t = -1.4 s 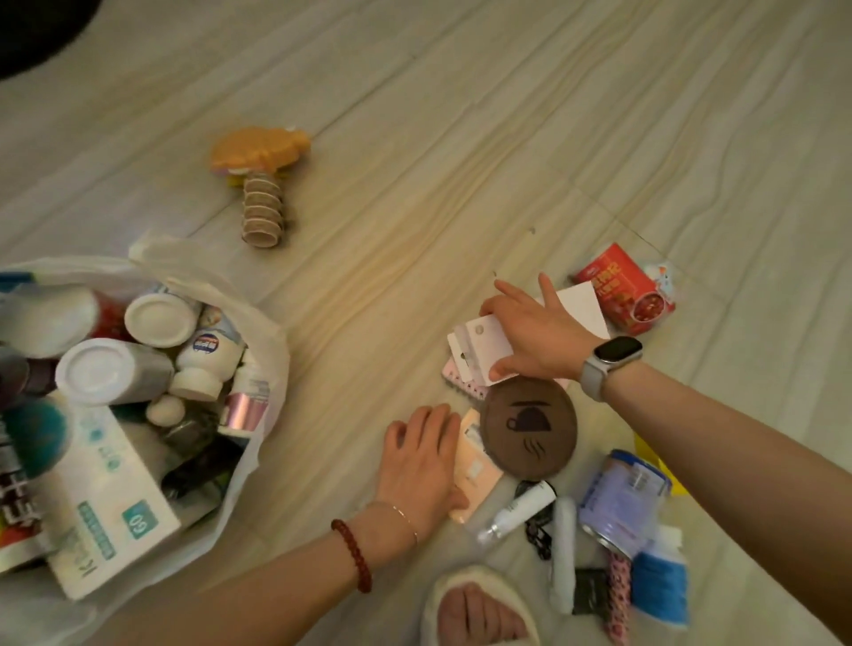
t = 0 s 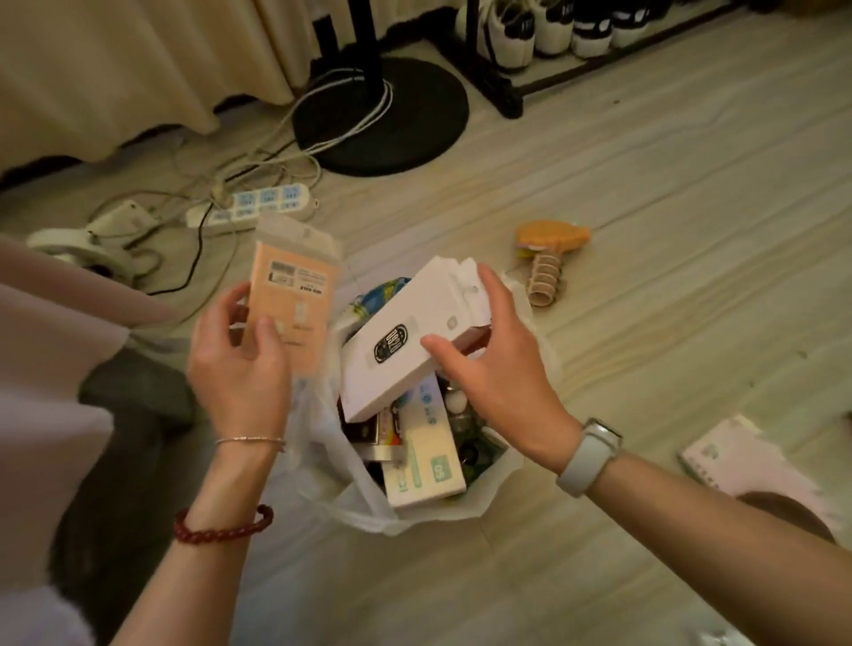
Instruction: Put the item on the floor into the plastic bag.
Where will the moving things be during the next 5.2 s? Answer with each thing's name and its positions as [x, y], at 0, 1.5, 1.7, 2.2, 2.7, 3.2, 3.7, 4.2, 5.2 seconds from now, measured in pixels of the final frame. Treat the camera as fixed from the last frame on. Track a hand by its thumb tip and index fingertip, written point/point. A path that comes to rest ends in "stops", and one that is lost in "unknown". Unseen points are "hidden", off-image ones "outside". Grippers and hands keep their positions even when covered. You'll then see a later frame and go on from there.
flat orange packet: [293, 296] [351, 339] [348, 340] [339, 342] [339, 342] hidden hidden hidden hidden
white box with black logo: [410, 337] [374, 347] [357, 362] stops
beige ribbed hair clip: [543, 278] [543, 278] [543, 278] [543, 278] [591, 290] [608, 297] [607, 303] [510, 373] [503, 425]
orange and pink toy fan: [551, 237] [551, 237] [551, 237] [551, 237] [551, 237] [561, 242] [552, 207] [412, 295] [512, 366]
left hand: [265, 313]/[249, 278] [320, 297]/[321, 298] [330, 289]/[326, 281] [527, 313]/[505, 288] [530, 290]/[516, 280] [549, 259]/[553, 228] [558, 207]/[543, 185] [415, 306]/[394, 282] [519, 356]/[492, 324]
right hand: [423, 332]/[475, 254] [378, 337]/[374, 312] [433, 324]/[421, 292] [548, 280]/[569, 272] [583, 303]/[605, 272] [601, 304]/[628, 282] [596, 307]/[609, 298] [505, 397]/[513, 347] [595, 343]/[596, 374]

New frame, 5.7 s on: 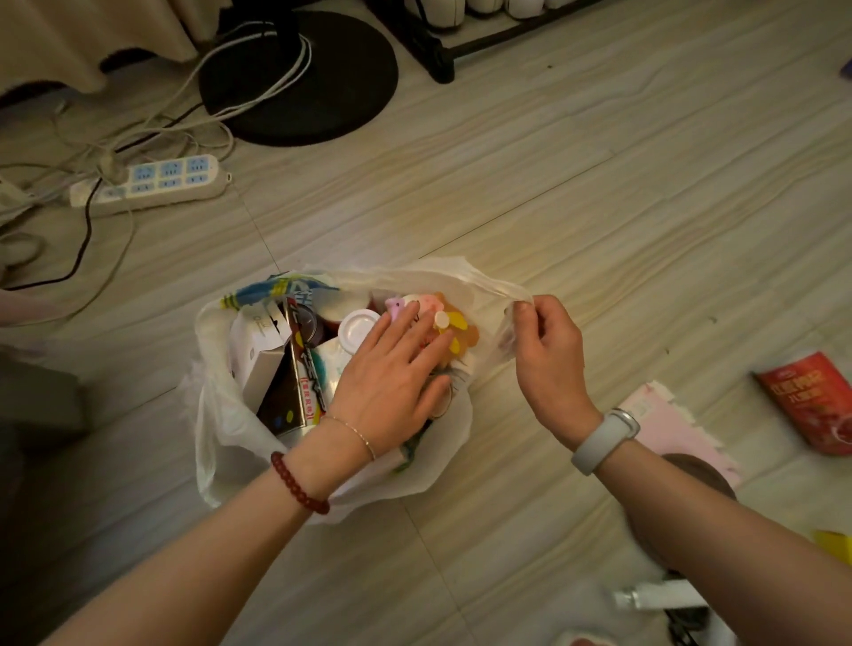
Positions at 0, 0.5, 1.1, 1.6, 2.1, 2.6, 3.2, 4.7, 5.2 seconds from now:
white plastic bag: [343, 393] [348, 387] [358, 386] [371, 387] [371, 387] [371, 387] [371, 387] [383, 392] [376, 388]
orange and pink toy fan: [437, 324] [447, 329] [448, 330] [461, 357] stops
pink spiral notebook: [672, 429] [672, 429] [672, 429] [672, 429] [664, 444] [602, 472] [275, 368] [346, 382] [321, 419]
round brown coaster: [679, 503] [679, 503] [679, 503] [692, 509] [700, 504] [696, 463] [427, 418] [443, 327] [443, 327]
left hand: [444, 373]/[441, 333] [446, 408]/[437, 344] [465, 397]/[468, 355] [622, 442]/[644, 417] [647, 450]/[640, 393] [605, 432]/[598, 408] [223, 303]/[238, 280] [245, 339]/[239, 353] [202, 337]/[212, 346]
right hand: [519, 298]/[512, 319] [499, 288]/[488, 287] [563, 276]/[543, 269] [689, 486]/[742, 451] [729, 486]/[723, 482] [715, 432]/[702, 428] [473, 376]/[463, 372] [415, 372]/[409, 359] [373, 411]/[367, 395]

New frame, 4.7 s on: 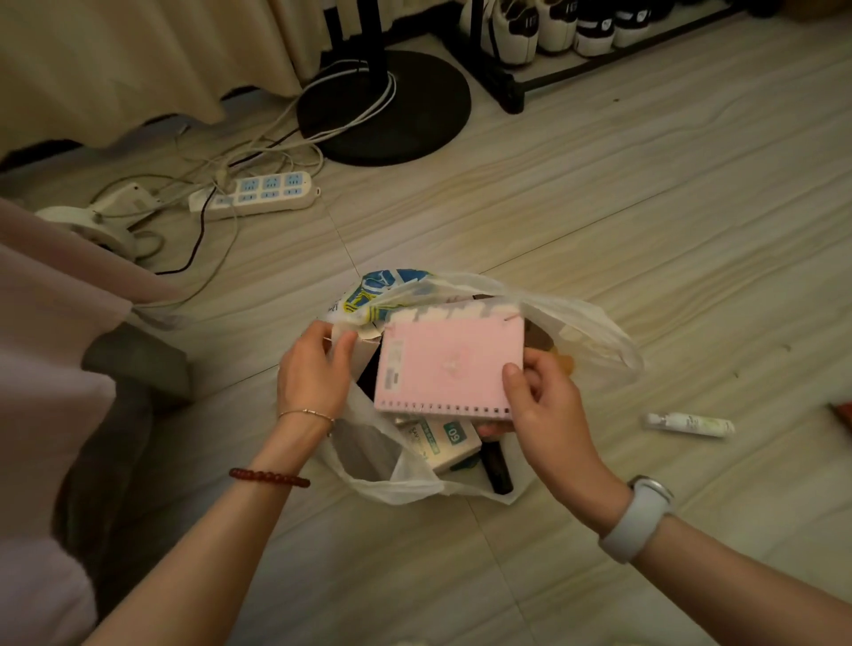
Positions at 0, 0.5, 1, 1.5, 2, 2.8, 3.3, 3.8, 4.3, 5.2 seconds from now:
white plastic bag: [453, 389] [449, 384] [447, 393] [433, 402] stops
pink spiral notebook: [450, 362] [423, 395] [385, 417] stops
small white spray bottle: [690, 425] [690, 425] [690, 425] [690, 425] [713, 413] [560, 405] [450, 376] [436, 357] [446, 353] [446, 353]
yellow box: outside outside outside outside outside [671, 461] [548, 383] [507, 385] [439, 384] [441, 386]
left hand: [347, 325]/[339, 338] [319, 319]/[323, 328] [353, 337]/[353, 346] [594, 427]/[594, 404] [696, 422]/[718, 383] [577, 419]/[570, 391] [428, 378]/[432, 368] [415, 349]/[419, 347] [389, 348]/[380, 308] [674, 503]/[692, 471]
right hand: [503, 362]/[499, 350] [460, 395]/[457, 380] [413, 404]/[402, 376] [637, 444]/[615, 417] outside [657, 459]/[652, 417] [555, 412]/[571, 362] [513, 416]/[528, 371] [442, 434]/[459, 388] [735, 502]/[722, 474]

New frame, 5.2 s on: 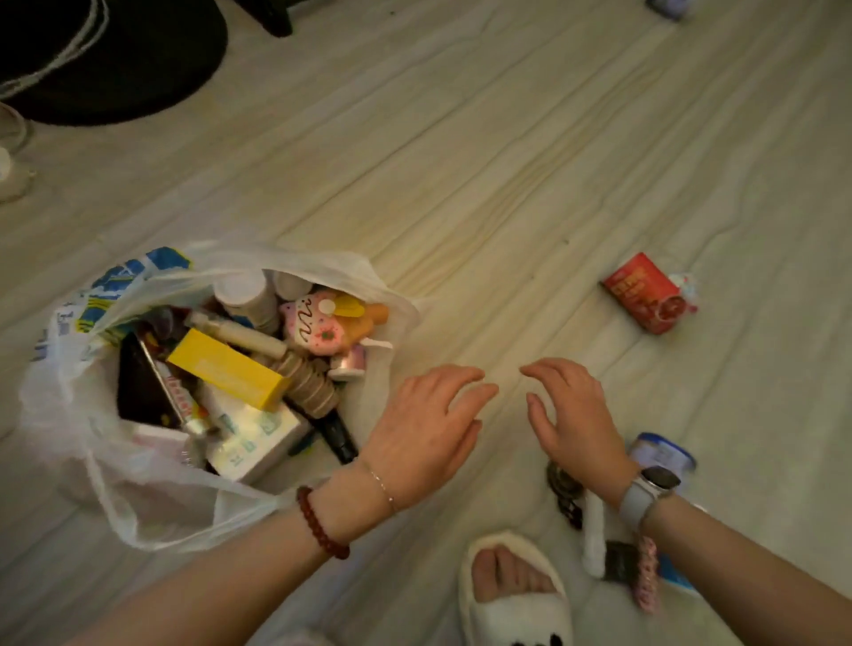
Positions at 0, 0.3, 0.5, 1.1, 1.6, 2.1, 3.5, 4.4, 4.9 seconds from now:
lavender can with blue rim: [658, 462] [644, 475] [644, 474] [604, 413] [422, 376] [245, 314] [282, 319] hidden hidden
black cookie-shaped keychain: [564, 482] [564, 482] [566, 492] [500, 430] [163, 270] [28, 326] [264, 376] stops
long white tube: [594, 535] [594, 535] [594, 535] [545, 457] hidden hidden hidden hidden hidden
red can: [644, 293] [644, 293] [644, 293] [644, 293] [644, 293] [644, 293] [644, 293] [617, 306] [572, 330]
small white and blue packet: [683, 288] [683, 288] [683, 288] [683, 288] [683, 288] hidden hidden [685, 279] [645, 289]
left hand: [474, 417]/[484, 383] [540, 481]/[562, 445] [537, 536]/[556, 471] [522, 427]/[517, 422] [180, 243]/[177, 248] [16, 296]/[16, 298] [225, 330]/[210, 295] [563, 355]/[605, 283] [592, 344]/[586, 291]
right hand: [528, 393]/[520, 371] [624, 441]/[673, 417] [621, 445]/[665, 423] [586, 384]/[611, 357] [423, 362]/[433, 306] [273, 347]/[236, 281] [296, 351]/[281, 318] [667, 292]/[662, 283] [643, 290]/[660, 266]

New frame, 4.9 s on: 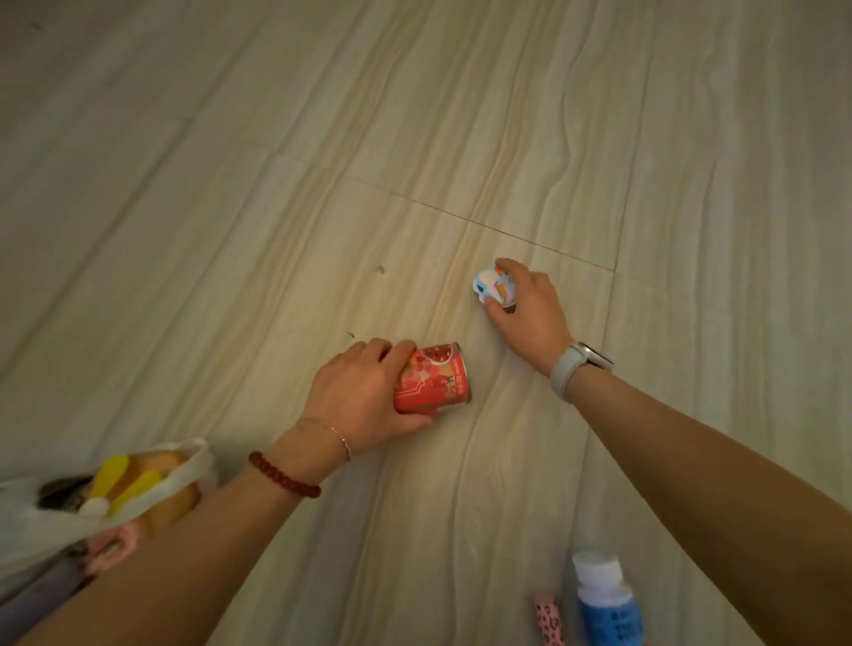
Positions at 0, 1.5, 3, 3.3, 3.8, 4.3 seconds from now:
white plastic bag: [87, 526] [87, 526] [44, 627] [33, 645] outside outside
red can: [426, 377] outside outside outside outside outside
small white and blue packet: [494, 286] outside hidden hidden hidden hidden
left hand: [438, 410]/[415, 337] outside outside outside unknown
right hand: [487, 297]/[497, 259] outside outside outside outside unknown

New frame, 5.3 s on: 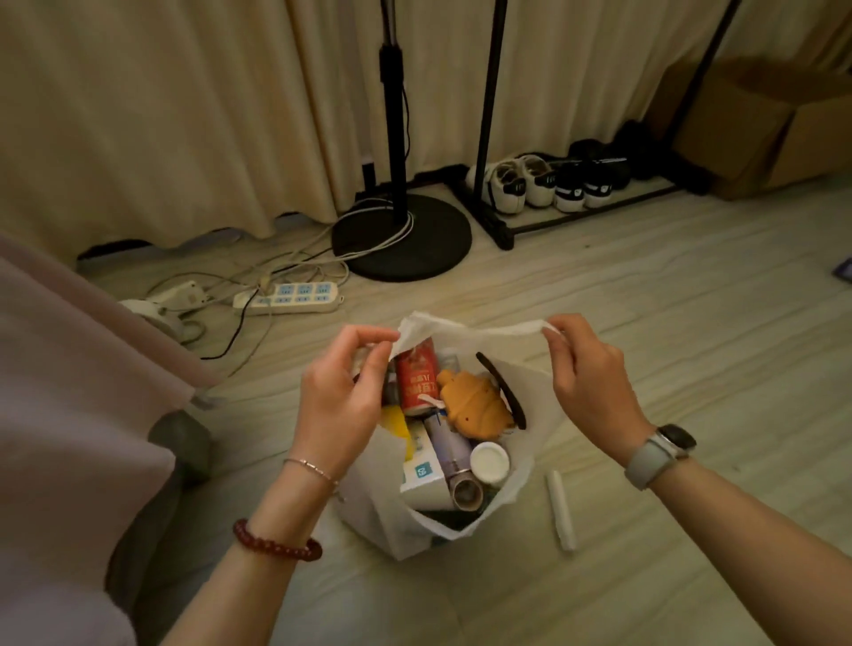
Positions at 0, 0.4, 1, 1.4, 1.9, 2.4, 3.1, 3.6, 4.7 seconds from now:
white plastic bag: [439, 433] [430, 404] [456, 436] [459, 444] [459, 444] [459, 444] [459, 444] [459, 444] [451, 454]
long white tube: [560, 510] [560, 510] [560, 510] [575, 510] [591, 510] [678, 454] [476, 373] [448, 379] hidden
blue bottle with white cap: hidden hidden hidden outside outside [761, 541] [509, 309] [506, 363] [471, 392]
left hand: [391, 342]/[402, 334] [356, 270]/[350, 265] [463, 390]/[447, 358] [665, 503]/[687, 470] [568, 559]/[577, 537] [672, 478]/[697, 447] [467, 351]/[469, 335] [451, 382]/[443, 375] [364, 379]/[371, 374]
right hand: [549, 326]/[542, 326] [542, 253]/[530, 263] [576, 384]/[566, 359] [720, 461]/[718, 431] outside [710, 525]/[741, 497] [479, 305]/[490, 266] [503, 366]/[513, 340] [473, 399]/[483, 370]

